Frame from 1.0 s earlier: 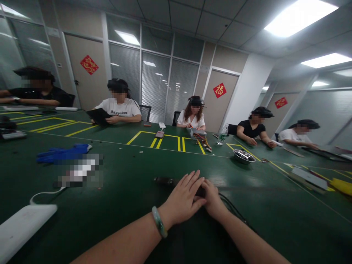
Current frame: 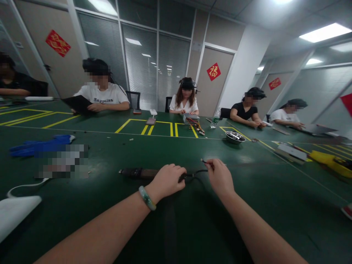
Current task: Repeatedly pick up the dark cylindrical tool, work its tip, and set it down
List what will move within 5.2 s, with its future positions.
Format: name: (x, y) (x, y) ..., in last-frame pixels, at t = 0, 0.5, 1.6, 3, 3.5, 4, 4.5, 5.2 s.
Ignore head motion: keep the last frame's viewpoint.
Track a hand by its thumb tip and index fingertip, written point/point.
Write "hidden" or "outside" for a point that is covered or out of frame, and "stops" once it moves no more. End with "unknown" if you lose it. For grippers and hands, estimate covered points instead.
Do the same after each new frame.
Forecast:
dark cylindrical corded electric screwdriver: (154, 175) (157, 172) (155, 173) (271, 172) (271, 172) (271, 172) (269, 171) (242, 167)
left hand: (185, 180)/(186, 176) (188, 178)/(187, 176) (187, 178)/(186, 177) (192, 192)/(195, 174) (192, 190)/(195, 173) (186, 194)/(193, 175) unknown
right hand: (208, 165)/(206, 165) (197, 175)/(195, 175) (193, 176)/(191, 176) unknown

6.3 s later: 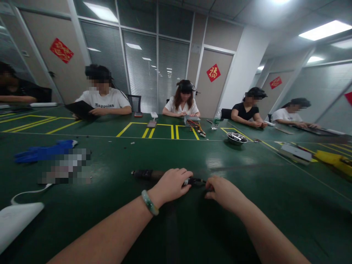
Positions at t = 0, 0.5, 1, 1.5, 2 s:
dark cylindrical corded electric screwdriver: (163, 177) (169, 176) (173, 178) (171, 178) (168, 179)
left hand: (191, 186)/(193, 177) (191, 186)/(197, 180) (194, 187)/(195, 184) stops
right hand: (208, 196)/(207, 190) (218, 198)/(216, 197) (205, 180)/(202, 178) (204, 185)/(202, 184) (202, 187)/(201, 186)

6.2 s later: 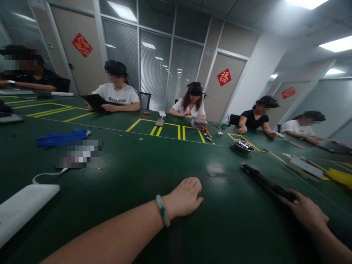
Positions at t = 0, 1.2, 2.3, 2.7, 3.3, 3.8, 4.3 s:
dark cylindrical corded electric screwdriver: (269, 184) (161, 173) stops
left hand: (203, 201)/(201, 194) (191, 180)/(193, 174) (194, 180)/(194, 177) stops
right hand: (277, 193)/(280, 188) (214, 192)/(215, 190) (200, 182)/(201, 182) stops

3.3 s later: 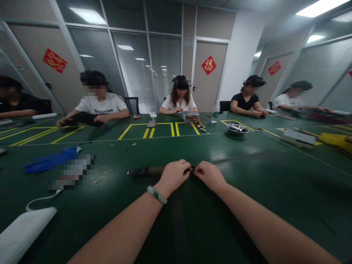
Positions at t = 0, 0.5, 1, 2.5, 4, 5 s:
dark cylindrical corded electric screwdriver: (159, 172) (159, 172) (159, 172) (157, 171) (160, 171) (280, 162)
left hand: (189, 172)/(190, 170) (189, 172)/(189, 170) (189, 171)/(189, 171) (188, 172)/(189, 171) (187, 171)/(189, 167) (194, 181)/(193, 166)

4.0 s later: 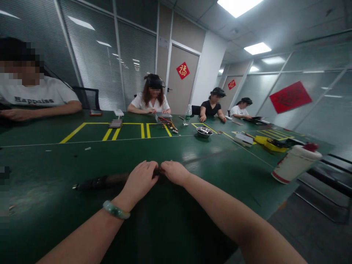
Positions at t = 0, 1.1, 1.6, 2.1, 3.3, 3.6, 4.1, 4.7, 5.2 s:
dark cylindrical corded electric screwdriver: (121, 180) (230, 160) (230, 160) (230, 160) (221, 158) (175, 159) (111, 179) (118, 179) (126, 177)
left hand: (156, 175)/(158, 171) (162, 185)/(162, 169) (161, 183)/(163, 168) (159, 184)/(164, 170) (164, 184)/(165, 167) (164, 185)/(165, 162) (152, 176)/(156, 158) (156, 181)/(159, 174) (160, 178)/(161, 176)

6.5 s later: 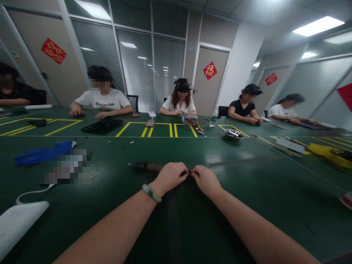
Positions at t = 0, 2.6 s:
dark cylindrical corded electric screwdriver: (159, 169) (260, 166)
left hand: (187, 175)/(188, 174) (187, 177)/(186, 164)
right hand: (193, 173)/(193, 175) (212, 160)/(215, 149)

